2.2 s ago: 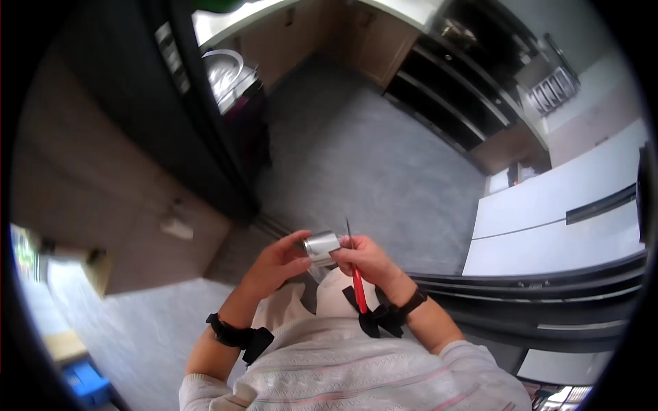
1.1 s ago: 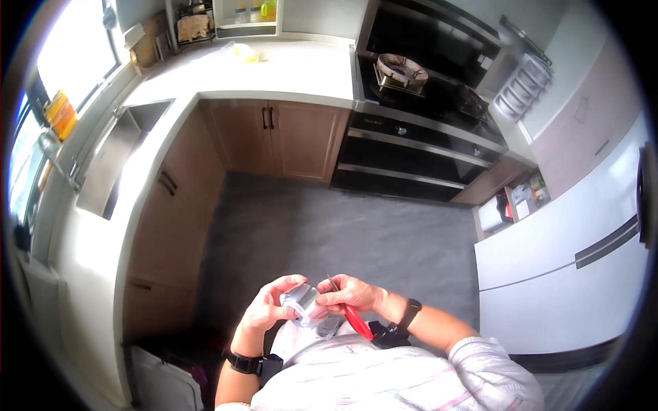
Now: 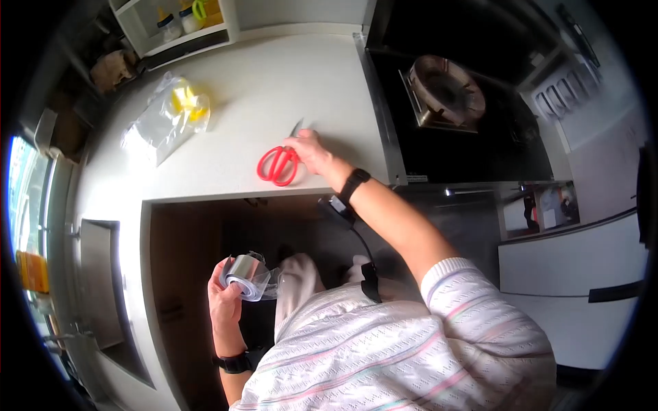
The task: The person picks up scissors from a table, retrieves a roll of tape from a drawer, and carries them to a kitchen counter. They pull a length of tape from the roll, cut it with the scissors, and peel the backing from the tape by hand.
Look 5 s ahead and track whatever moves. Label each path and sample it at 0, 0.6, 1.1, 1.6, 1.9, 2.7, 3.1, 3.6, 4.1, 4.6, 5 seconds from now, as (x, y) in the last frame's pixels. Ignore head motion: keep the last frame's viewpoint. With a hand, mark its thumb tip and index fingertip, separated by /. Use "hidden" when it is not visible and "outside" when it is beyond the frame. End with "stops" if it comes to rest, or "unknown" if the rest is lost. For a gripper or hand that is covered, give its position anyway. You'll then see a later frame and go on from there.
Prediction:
red-handled scissors: (285, 155) (258, 128) stops
roll of silver foil tape: (246, 276) (258, 189) (299, 215) (378, 203) (384, 188) (278, 151) (285, 145) (288, 140) (273, 139) (298, 135) (370, 145)
small clear plastic wrapper: (271, 285) (279, 222) (313, 239) hidden hidden hidden hidden (295, 162) (302, 123) stops
left hand: (239, 282)/(233, 257) (250, 185)/(259, 169) (291, 214)/(292, 193) (379, 199)/(370, 181) (386, 184)/(367, 170) (281, 142)/(273, 139) (286, 140)/(278, 133) (289, 134)/(278, 127) (276, 128)/(274, 128) (300, 132)/(302, 138) (349, 132)/(354, 140)
right hand: (284, 137)/(289, 137) (364, 152)/(387, 132) (382, 192)/(392, 168) (420, 218)/(419, 214) (415, 219)/(417, 206) (298, 150)/(305, 141) (292, 152)/(307, 139) (296, 154)/(313, 153) (320, 124)/(336, 115) (301, 153)/(301, 129) (375, 158)/(381, 149)

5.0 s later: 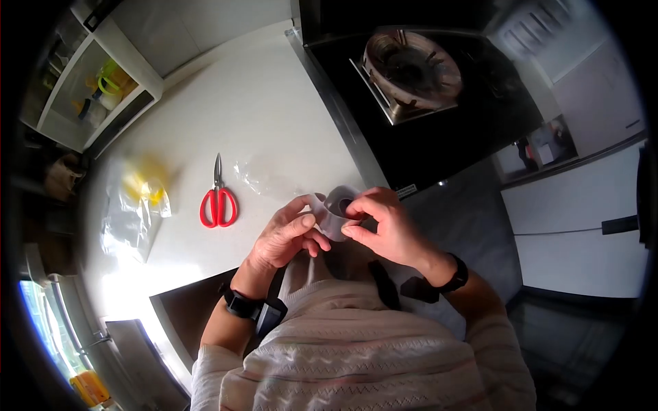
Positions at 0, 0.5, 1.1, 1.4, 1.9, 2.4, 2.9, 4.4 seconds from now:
roll of silver foil tape: (340, 211) (429, 266) (450, 280) (445, 272) (421, 246) (425, 232) (419, 210) (417, 209)
strip of foil tape with white backing: hidden hidden (416, 224) (379, 185) (339, 118) (307, 110) (260, 90) (338, 94)
left hand: (311, 210)/(321, 201) (401, 230)/(400, 222) (364, 165)/(364, 162) (285, 86)/(283, 84) (278, 34)/(278, 34) (244, 39)/(248, 38) (140, 9)/(145, 10) (296, 40)/(296, 30)
right hand: (350, 227)/(354, 215) (443, 254)/(431, 236) (454, 279)/(444, 273) (445, 270)/(435, 265) (419, 241)/(417, 245) (429, 233)/(424, 232) (423, 211)/(416, 211) (409, 196)/(409, 206)

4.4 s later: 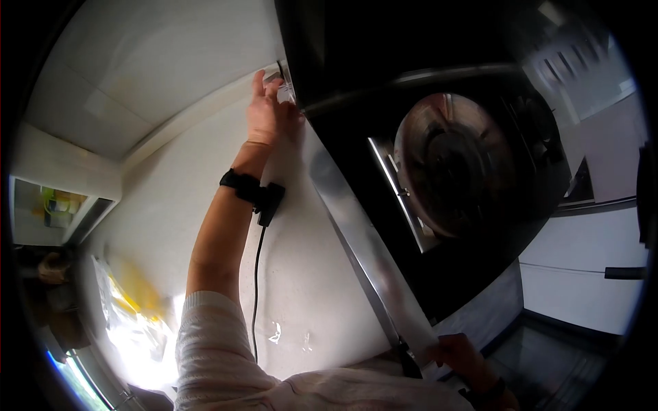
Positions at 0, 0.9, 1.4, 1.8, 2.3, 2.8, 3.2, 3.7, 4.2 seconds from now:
roll of silver foil tape: (432, 360) (414, 350) (415, 346) (410, 344) stops
strip of foil tape with white backing: (356, 228) (356, 274) (350, 276) (356, 270) (351, 271) (360, 260) (359, 257) (358, 260) (350, 271)
left hand: (287, 102)/(286, 86) (288, 107)/(283, 96) (280, 102)/(273, 90) (297, 111)/(278, 96) (285, 106)/(276, 94) (302, 114)/(289, 96) (294, 112)/(294, 104) (290, 113)/(291, 100) (281, 101)/(279, 94)
right hand: (427, 349)/(425, 350) (413, 353)/(412, 356) (417, 348)/(413, 347) (412, 339)/(407, 340) (411, 343)/(406, 344) (413, 339)/(410, 347) (412, 337)/(408, 343) stops

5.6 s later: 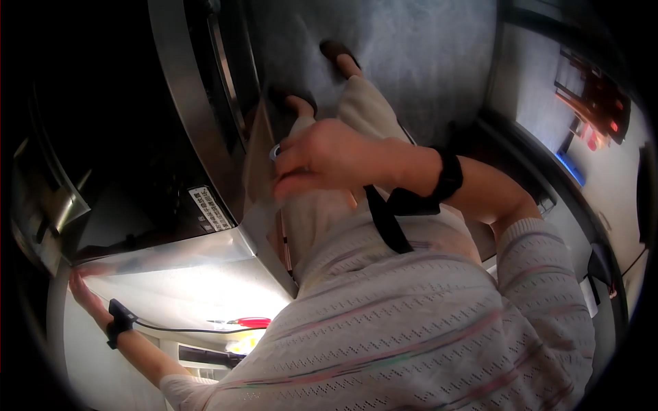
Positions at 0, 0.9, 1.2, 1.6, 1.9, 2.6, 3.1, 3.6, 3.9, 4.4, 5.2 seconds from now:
roll of silver foil tape: (282, 173) (254, 180) (262, 180) (266, 180) (267, 183) (312, 206) (342, 338) (269, 378) (248, 374) (248, 371) (255, 361)
strip of foil tape with white backing: (173, 255) (179, 264) (180, 260) (177, 254) (176, 254) (162, 267) (190, 364) (203, 398) (205, 390) (210, 386) (211, 375)
left hand: (75, 267)/(75, 264) (74, 270)/(77, 269) (75, 268)/(80, 267) (75, 269)/(81, 267) (75, 270)/(84, 270) (73, 287)/(70, 282) (323, 340)/(314, 335) (263, 379)/(254, 372) (248, 367)/(243, 366) (246, 370)/(244, 368) (253, 363)/(251, 363)
right hand: (285, 193)/(289, 178) (251, 194)/(254, 187) (255, 191)/(259, 185) (263, 192)/(268, 186) (262, 193)/(266, 186) (298, 214)/(303, 204) (309, 348)/(328, 326) (250, 389)/(259, 379) (241, 388)/(247, 380) (241, 378)/(242, 372) (251, 328)/(238, 330)

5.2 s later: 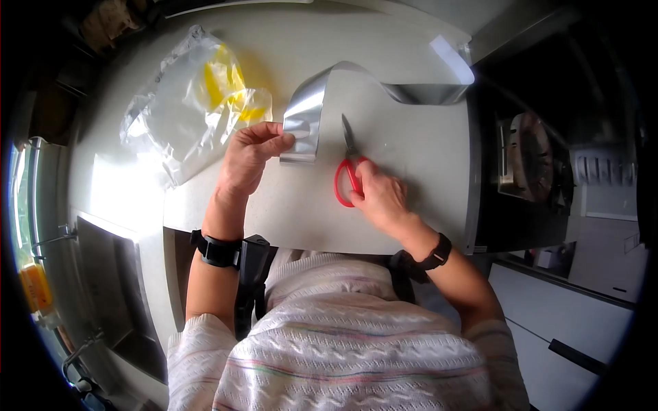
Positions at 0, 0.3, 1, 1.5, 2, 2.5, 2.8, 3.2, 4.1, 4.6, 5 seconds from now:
red-handled scissors: (353, 164) (382, 185) (395, 220) (388, 220) (390, 224) (389, 229) (388, 232) (384, 232) (378, 233) (349, 216) (342, 185)
roll of silver foil tape: (298, 149) (293, 159) (304, 188) (315, 195) (319, 197) (322, 204) (328, 208) (336, 213) (336, 213) (269, 169) (269, 161)
strip of foil tape with white backing: (370, 78) (378, 85) (395, 103) (403, 112) (404, 120) (407, 123) (408, 127) (415, 134) (424, 149) (449, 140) (449, 140)
left hand: (288, 136)/(287, 130) (284, 144)/(286, 135) (300, 168)/(301, 153) (313, 176)/(317, 162) (316, 177)/(323, 163) (320, 184)/(327, 170) (318, 196)/(332, 174) (327, 201)/(341, 183) (327, 204)/(338, 184) (254, 171)/(263, 151) (239, 157)/(240, 136)
right hand: (353, 188)/(360, 171) (383, 212)/(377, 164) (391, 226)/(384, 201) (387, 233)/(377, 203) (384, 238)/(373, 210) (382, 244)/(373, 217) (382, 247)/(373, 221) (377, 244)/(370, 219) (370, 245)/(363, 222) (354, 230)/(354, 201) (357, 203)/(352, 183)

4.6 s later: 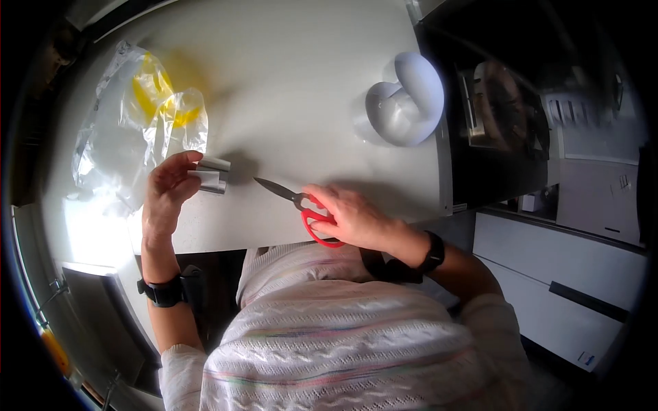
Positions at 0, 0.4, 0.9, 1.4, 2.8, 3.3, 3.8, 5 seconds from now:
red-handled scissors: (306, 204) (291, 172) stops
strip of foil tape with white backing: (406, 101) (406, 101) (406, 101) (469, 92) (534, 225) (510, 244) (453, 281) (458, 321)
left hand: (197, 180)/(201, 157) (178, 169)/(174, 147) (316, 203)/(328, 191) (384, 195)/(385, 177) (447, 215)/(444, 200) (442, 229)/(456, 219) (373, 249)/(392, 227) (473, 325)/(475, 314)
right hand: (315, 219)/(309, 187) (313, 188)/(303, 167) (396, 153)/(399, 138) (499, 141)/(507, 136) (607, 224)/(610, 220) (585, 247)/(588, 239) (553, 263)/(553, 254) (482, 322)/(476, 323)

